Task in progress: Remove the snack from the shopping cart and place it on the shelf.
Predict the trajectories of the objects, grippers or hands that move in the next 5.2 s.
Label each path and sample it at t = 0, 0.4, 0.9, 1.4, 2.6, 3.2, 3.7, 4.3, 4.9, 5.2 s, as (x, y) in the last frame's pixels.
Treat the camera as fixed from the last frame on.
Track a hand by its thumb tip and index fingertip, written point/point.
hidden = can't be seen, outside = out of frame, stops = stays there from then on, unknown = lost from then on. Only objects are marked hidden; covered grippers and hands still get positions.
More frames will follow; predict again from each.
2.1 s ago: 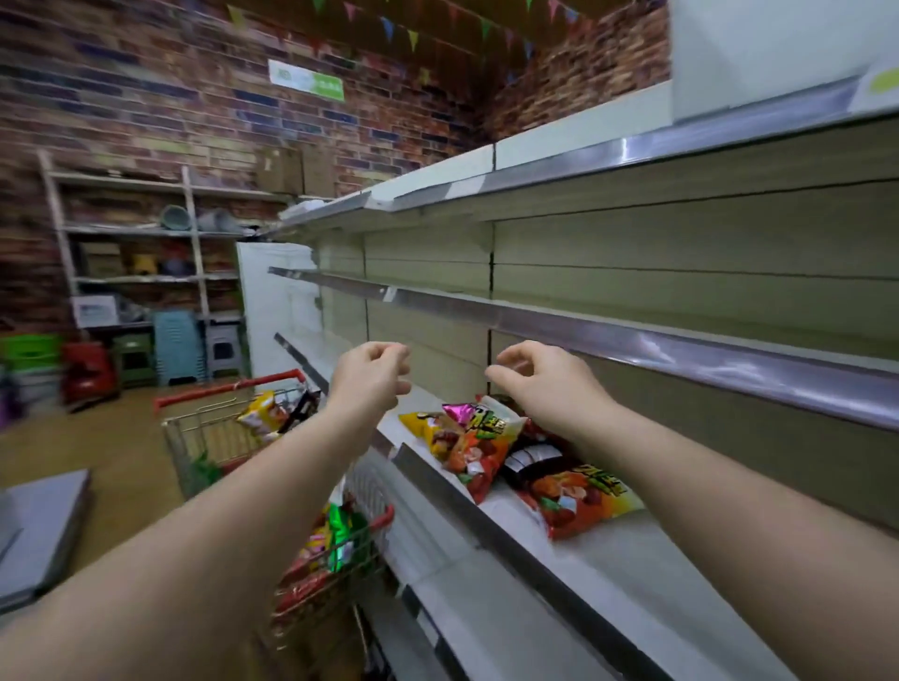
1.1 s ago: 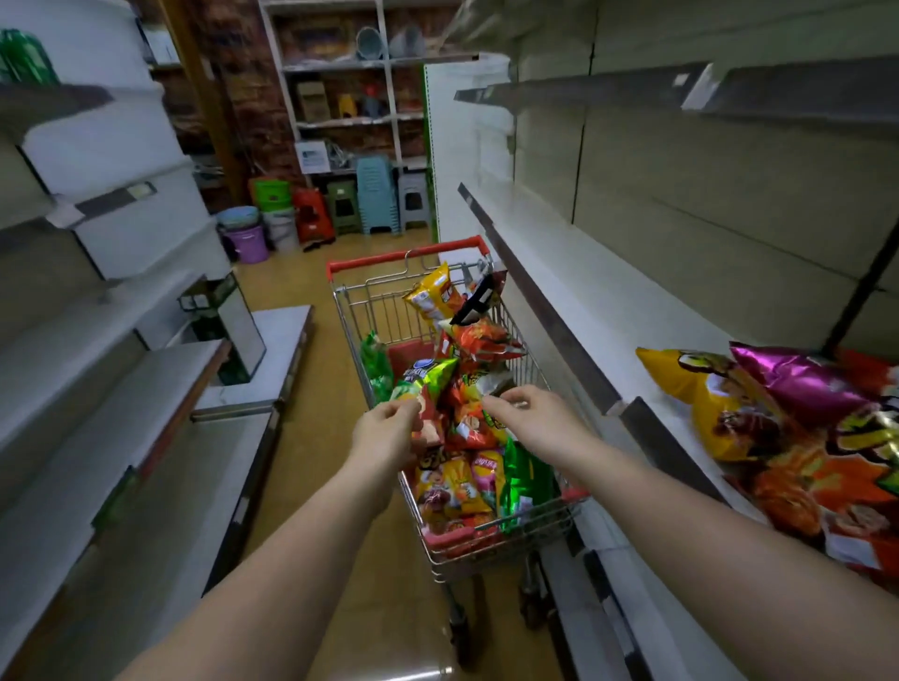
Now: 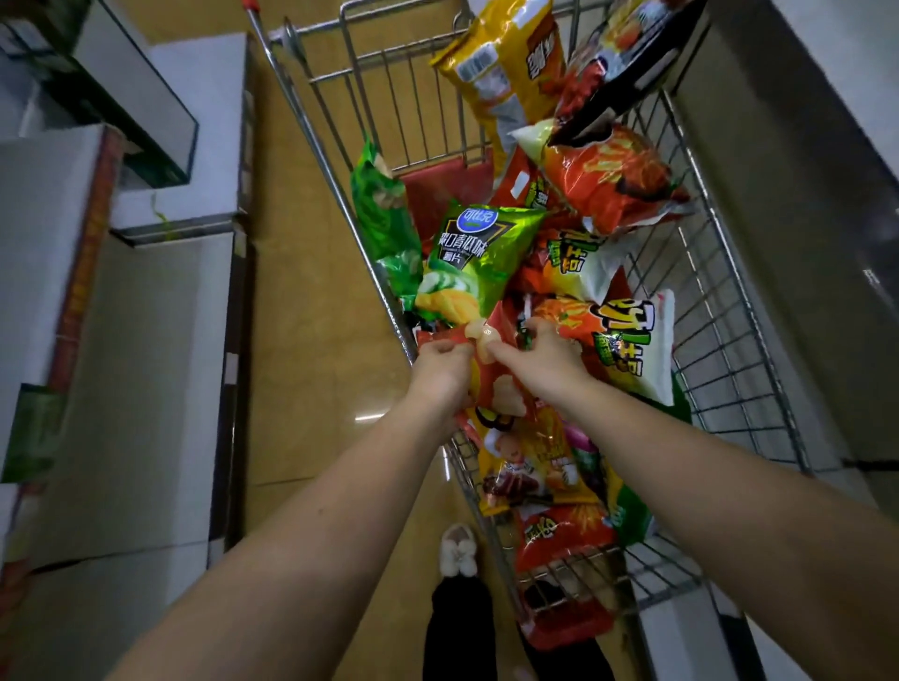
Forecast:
red Lay's chip bag: (487, 368) (493, 368) (546, 322) (547, 320) (521, 327) (408, 254) (395, 255) (403, 135) hidden hidden
lime green cucumber chip bag: (475, 261) (475, 261) (475, 261) (475, 261) (475, 261) (483, 258) (483, 269) (567, 177) hidden hidden
left hand: (468, 343)/(460, 344) (472, 346)/(467, 344) (546, 303)/(528, 327) (534, 290)/(475, 306) (552, 315)/(527, 307) (438, 222)/(407, 221) (424, 224)/(385, 219) (439, 88)/(385, 46) unknown
right hand: (485, 335)/(524, 315) (494, 342)/(505, 334) (597, 324)/(585, 321) (595, 321)/(583, 313) (569, 295)/(550, 297) (492, 250)/(501, 262) (461, 242)/(496, 259) (529, 170)/(586, 142) unknown

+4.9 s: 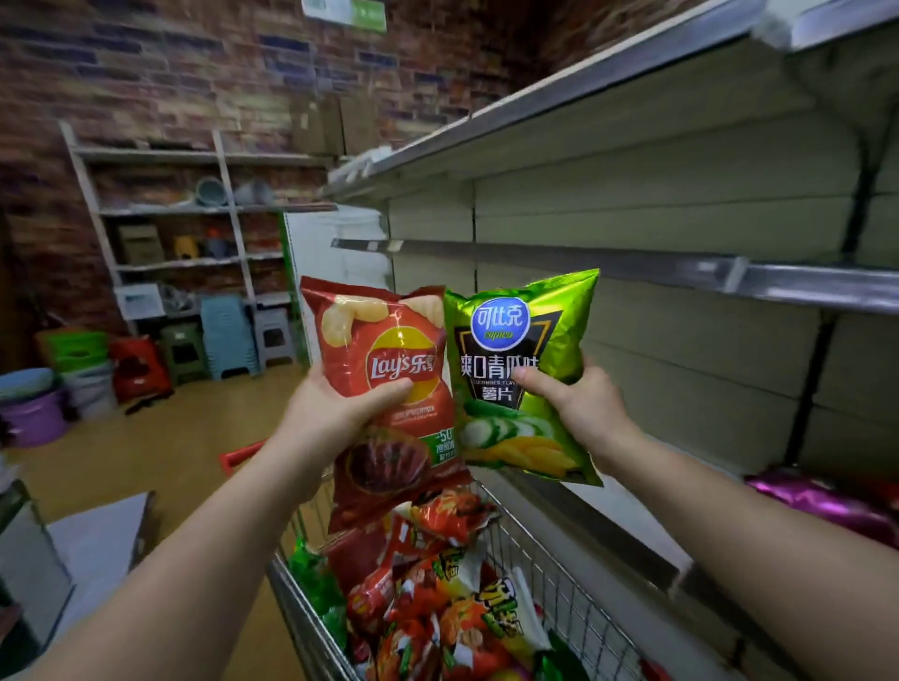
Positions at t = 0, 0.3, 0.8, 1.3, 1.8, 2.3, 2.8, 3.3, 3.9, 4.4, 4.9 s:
red Lay's chip bag: (389, 400) (514, 371) hidden hidden hidden hidden hidden hidden hidden hidden hidden
lime green cucumber chip bag: (520, 379) (692, 329) hidden hidden hidden hidden hidden hidden hidden hidden hidden
left hand: (414, 377)/(374, 349) (539, 349)/(494, 316) outside unknown
right hand: (505, 369)/(528, 358) (682, 320)/(711, 295) unknown

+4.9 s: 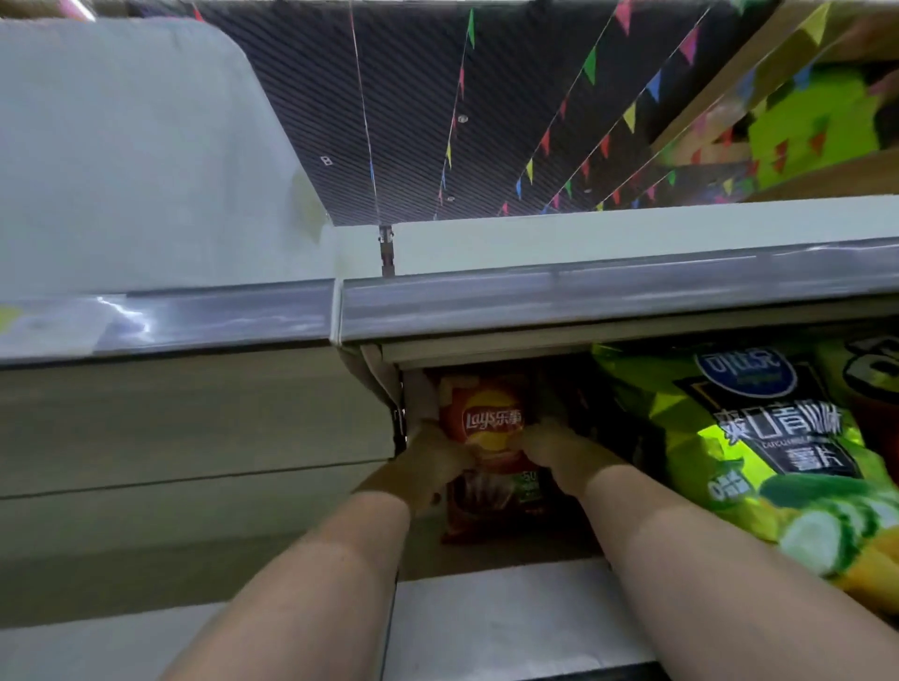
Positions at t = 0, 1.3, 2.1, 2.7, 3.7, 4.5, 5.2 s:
red Lay's chip bag: (492, 452) (500, 460) (372, 553) hidden hidden hidden hidden
left hand: (487, 456)/(459, 426) (452, 457)/(430, 439) outside unknown
right hand: (498, 429)/(516, 426) (504, 471)/(510, 471) outside unknown

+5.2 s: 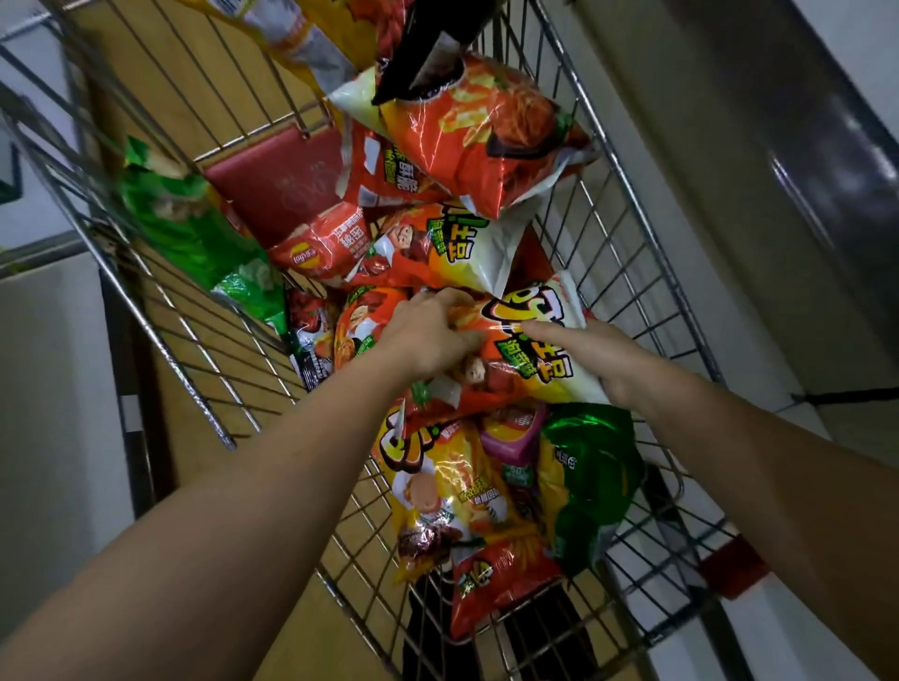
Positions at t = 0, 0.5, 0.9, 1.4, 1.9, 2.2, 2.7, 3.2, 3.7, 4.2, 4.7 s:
orange and white kimchi potato snack bag: (499, 351) (410, 373) (358, 285) (350, 284) (387, 373) (401, 386) (380, 372) hidden hidden hidden hidden
orange and white kimchi potato snack bag: (438, 247) (438, 247) (470, 271) (481, 292) (509, 387) (518, 386) (532, 386) (686, 158) hidden hidden hidden
left hand: (484, 330)/(469, 296) (417, 395)/(417, 322) (365, 308)/(356, 254) (375, 289)/(338, 254) (423, 342)/(356, 327) (430, 358)/(356, 345) (409, 359)/(341, 313) unknown
right hand: (515, 329)/(529, 327) (492, 269)/(474, 302) (435, 287)/(432, 281) (529, 302)/(518, 297) (467, 321)/(495, 304) (468, 380)/(532, 333) (481, 392)/(512, 348) (649, 209)/outside unknown

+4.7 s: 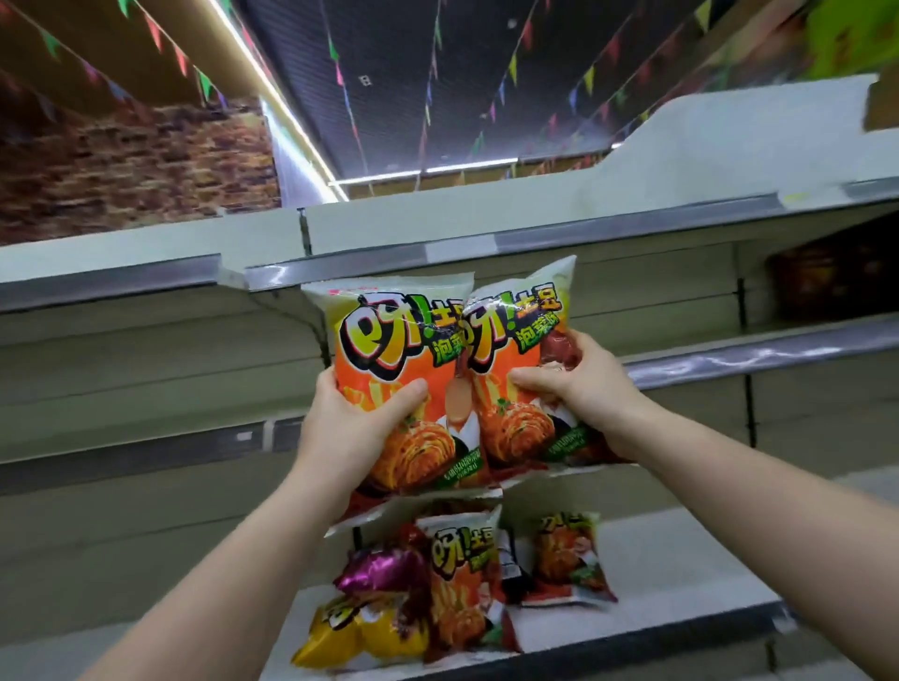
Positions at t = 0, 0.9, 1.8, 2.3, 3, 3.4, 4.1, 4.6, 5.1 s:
orange and white kimchi potato snack bag: (405, 393) outside outside outside outside outside outside outside hidden
orange and white kimchi potato snack bag: (531, 376) outside outside (875, 275) hidden hidden hidden hidden hidden
left hand: (426, 378)/(365, 358) outside/(840, 296) outside outside outside outside/(883, 267) outside/(858, 274) (873, 265)/(861, 267) (804, 330)/(817, 334)
right hand: (502, 377)/(534, 339) outside outside (865, 264)/(853, 271) outside outside outside outside (836, 334)/(810, 326)

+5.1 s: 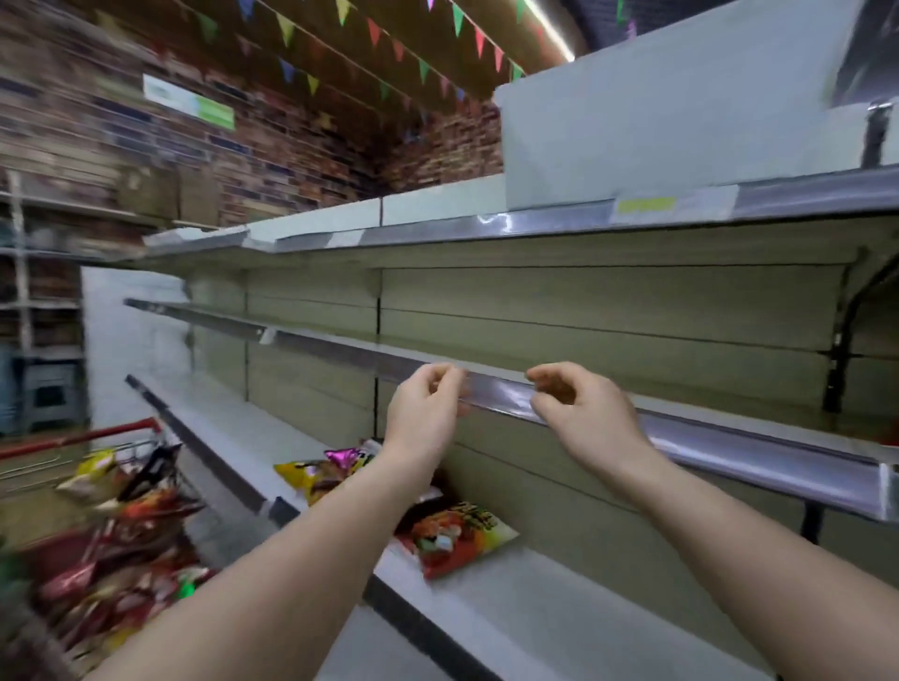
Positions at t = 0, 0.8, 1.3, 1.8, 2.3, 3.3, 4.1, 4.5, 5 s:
dark green barbecue chip bag: hidden (193, 620) (193, 620) (193, 620) (194, 611) (166, 582) (79, 608) (70, 618) (87, 583)
yellow potato snack bag with chef: hidden (106, 645) (106, 645) (106, 645) (106, 645) (106, 645) (106, 645) (115, 658) (147, 558)
left hand: (461, 368)/(472, 377) (10, 489)/(29, 494) (72, 531)/(79, 539) (121, 575)/(126, 577) (174, 579)/(178, 590) (128, 549)/(107, 593) (101, 566)/(63, 598) (99, 578)/(48, 600) (110, 549)/(63, 564)
right hand: (533, 394)/(519, 375) (110, 484)/(120, 463) (135, 534)/(144, 527) (180, 589)/(194, 582) (175, 611)/(206, 590) (191, 559)/(184, 556) (134, 620)/(148, 622) (98, 659)/(122, 677) (136, 582)/(169, 571)

